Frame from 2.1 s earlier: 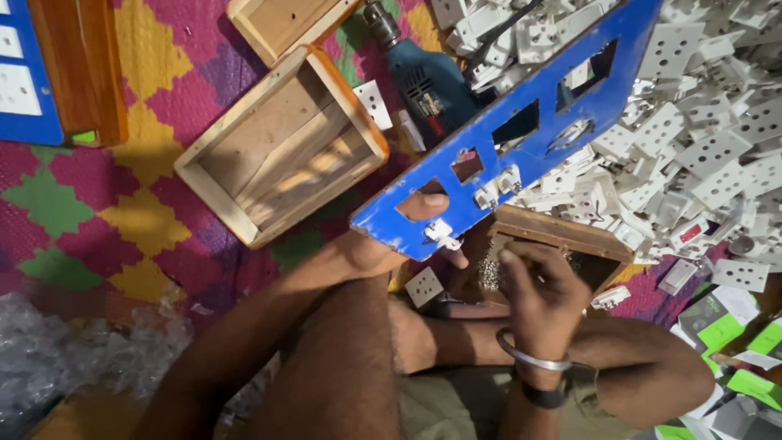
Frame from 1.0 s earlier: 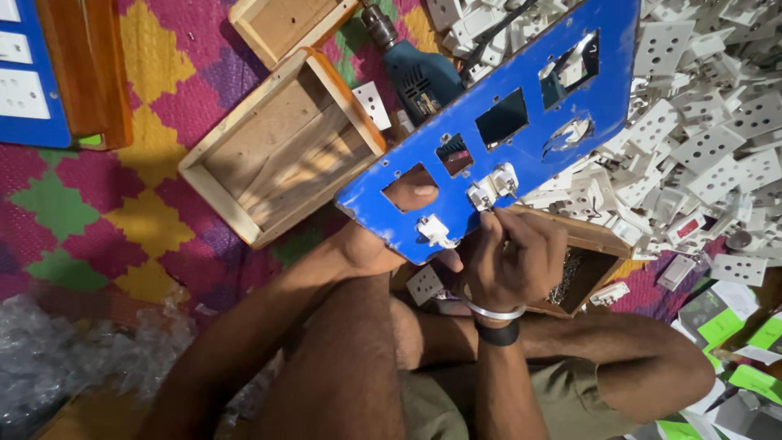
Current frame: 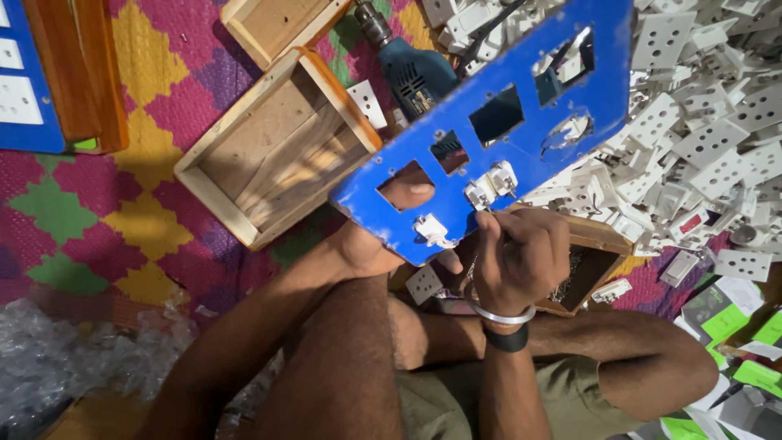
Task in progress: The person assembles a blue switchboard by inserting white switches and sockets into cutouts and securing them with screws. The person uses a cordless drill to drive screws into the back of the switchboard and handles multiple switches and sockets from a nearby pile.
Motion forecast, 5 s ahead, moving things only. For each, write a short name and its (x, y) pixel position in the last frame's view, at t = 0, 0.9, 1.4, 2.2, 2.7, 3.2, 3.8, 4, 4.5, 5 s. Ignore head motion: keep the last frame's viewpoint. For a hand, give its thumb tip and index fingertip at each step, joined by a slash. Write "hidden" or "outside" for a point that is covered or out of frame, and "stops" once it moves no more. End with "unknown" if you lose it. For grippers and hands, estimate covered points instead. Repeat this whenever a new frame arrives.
blue switchboard panel: (495, 132) (486, 129) (475, 120) (504, 130) (517, 142) (535, 165) (543, 174) (542, 179) (553, 185) (561, 193)
left hand: (425, 186)/(472, 170) (423, 176)/(470, 186) (409, 160)/(459, 177) (430, 194)/(465, 179) (444, 207)/(478, 174) (456, 225)/(491, 193) (473, 235)/(503, 200) (467, 248)/(491, 219) (468, 241)/(496, 195) (486, 242)/(514, 161)
right hand: (482, 209)/(502, 213) (486, 211)/(501, 207) (465, 258)/(501, 202) (485, 256)/(494, 248) (485, 263)/(487, 257) (524, 249)/(531, 237) (506, 223)/(516, 219) (511, 210)/(525, 214) (509, 221)/(540, 223) (618, 241)/(602, 197)

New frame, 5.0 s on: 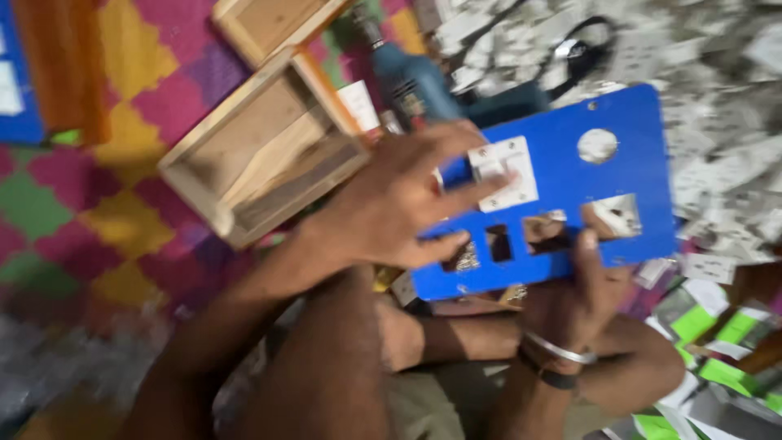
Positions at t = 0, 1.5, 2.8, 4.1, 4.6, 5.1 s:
blue switchboard panel: (544, 196) (522, 142) (505, 163) (511, 155) (480, 168) (490, 175)
white five-pin socket: hidden (443, 203) (436, 219) stops
left hand: (472, 241)/(500, 164) (399, 125)/(466, 106) (396, 123)/(463, 112) (377, 116)/(452, 107) (380, 123)/(439, 117) (390, 131)/(449, 126)
right hand: (595, 242)/(581, 201) (449, 216)/(432, 230) (497, 280)/(485, 264) (456, 250)/(463, 238) (528, 282)/(532, 276) (497, 261)/(496, 246)

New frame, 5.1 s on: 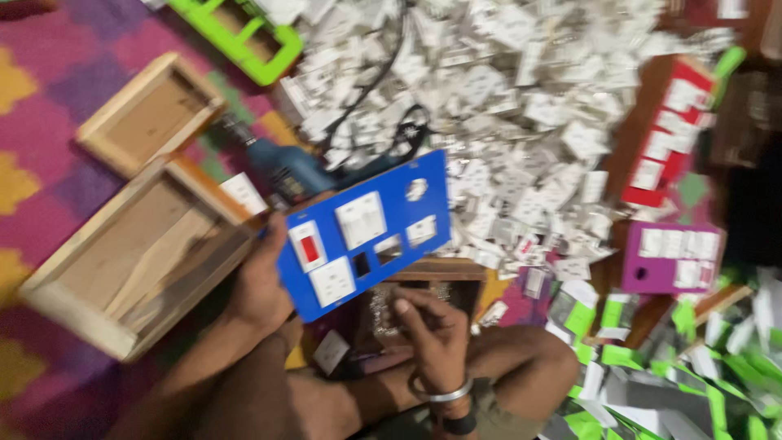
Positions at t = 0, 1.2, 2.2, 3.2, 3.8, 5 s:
blue switchboard panel: (370, 233) (374, 223) (431, 222) (368, 188) (356, 190) (356, 185)
white five-pin socket: (332, 281) (332, 269) (372, 254) (312, 213) (301, 216) (304, 206)
left hand: (272, 213)/(329, 199) (278, 214)/(333, 192) (339, 271)/(378, 253) (289, 222)/(307, 206) (279, 224)/(296, 207) (286, 214)/(291, 188)
right hand: (402, 306)/(399, 293) (326, 260)/(353, 276) (443, 242)/(454, 224) (357, 313)/(369, 311) (363, 315)/(363, 306) (388, 302)/(388, 298)

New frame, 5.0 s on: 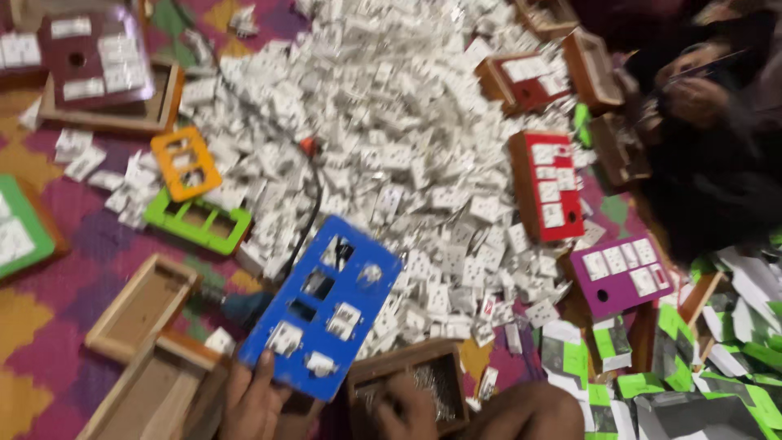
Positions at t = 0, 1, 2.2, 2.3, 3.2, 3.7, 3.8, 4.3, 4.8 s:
blue switchboard panel: (324, 306) (339, 285) stops
white five-pin socket: (283, 339) (306, 334) (305, 338) stops
left hand: (268, 350)/(270, 326) (292, 350)/(294, 333) (289, 353)/(293, 335) stops
right hand: (384, 404)/(383, 400) (329, 342)/(331, 338) (319, 348)/(323, 342) stops

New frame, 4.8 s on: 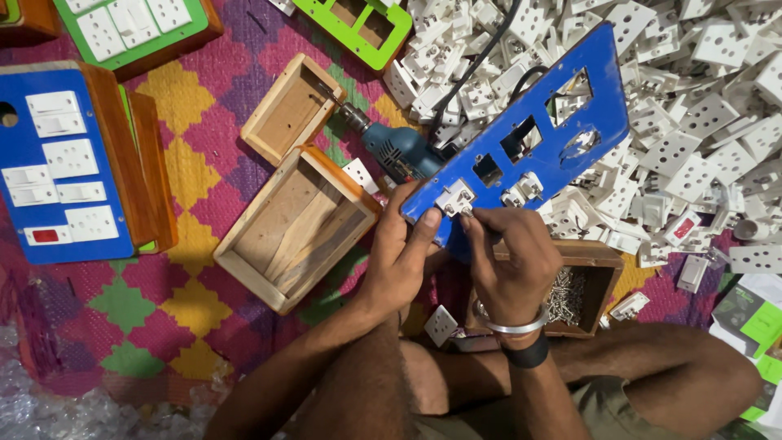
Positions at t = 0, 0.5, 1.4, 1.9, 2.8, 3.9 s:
blue switchboard panel: (523, 145) (521, 144) (516, 143) (515, 151) (497, 154) (551, 183)
white five-pin socket: (456, 199) (455, 198) (453, 197) (451, 200) (446, 191) (484, 224)
left hand: (434, 212)/(437, 188) (432, 211)/(436, 189) (432, 212)/(436, 190) (432, 212)/(435, 192) (426, 207)/(431, 184) (469, 231)/(478, 199)
right hand: (467, 216)/(480, 213) (477, 222)/(484, 211) (473, 217)/(480, 213) (452, 223)/(480, 209) (521, 309)/(533, 304) (508, 223)/(511, 210)

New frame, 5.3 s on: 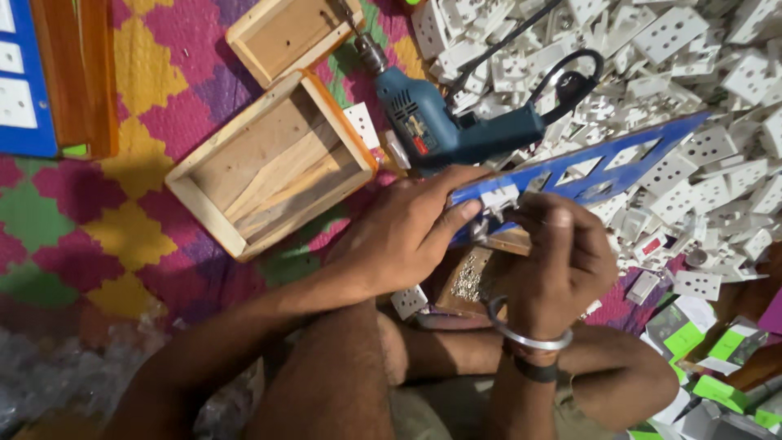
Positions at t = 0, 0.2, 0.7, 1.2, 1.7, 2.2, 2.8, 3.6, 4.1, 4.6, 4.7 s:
blue switchboard panel: (577, 171) (582, 156) (564, 146) (578, 174) (581, 180) (584, 178) (593, 185) (556, 180) (382, 142) (473, 171) (504, 172)
white five-pin socket: (499, 198) (493, 184) (486, 181) (501, 195) (497, 205) (500, 202) (505, 211) (496, 215) (332, 189) (409, 205) (433, 208)
narrow white switch: hidden hidden hidden hidden hidden hidden hidden hidden (636, 132) (586, 212) (531, 227)
left hand: (474, 204)/(482, 172) (468, 191)/(478, 164) (461, 187)/(473, 157) (478, 205)/(491, 168) (481, 213)/(496, 180) (478, 216)/(495, 180) (487, 219)/(508, 184) (435, 189)/(450, 150) (284, 137)/(328, 117) (380, 153)/(419, 147) (407, 156)/(444, 147)
right hand: (560, 216)/(544, 208) (505, 263)/(503, 266) (474, 282)/(471, 267) (535, 242)/(542, 236) (520, 213)/(524, 200) (511, 208)/(522, 211) (541, 201)/(550, 214) (569, 233)/(573, 213) (612, 120)/(651, 108) (584, 238)/(589, 209) (550, 255)/(555, 232)

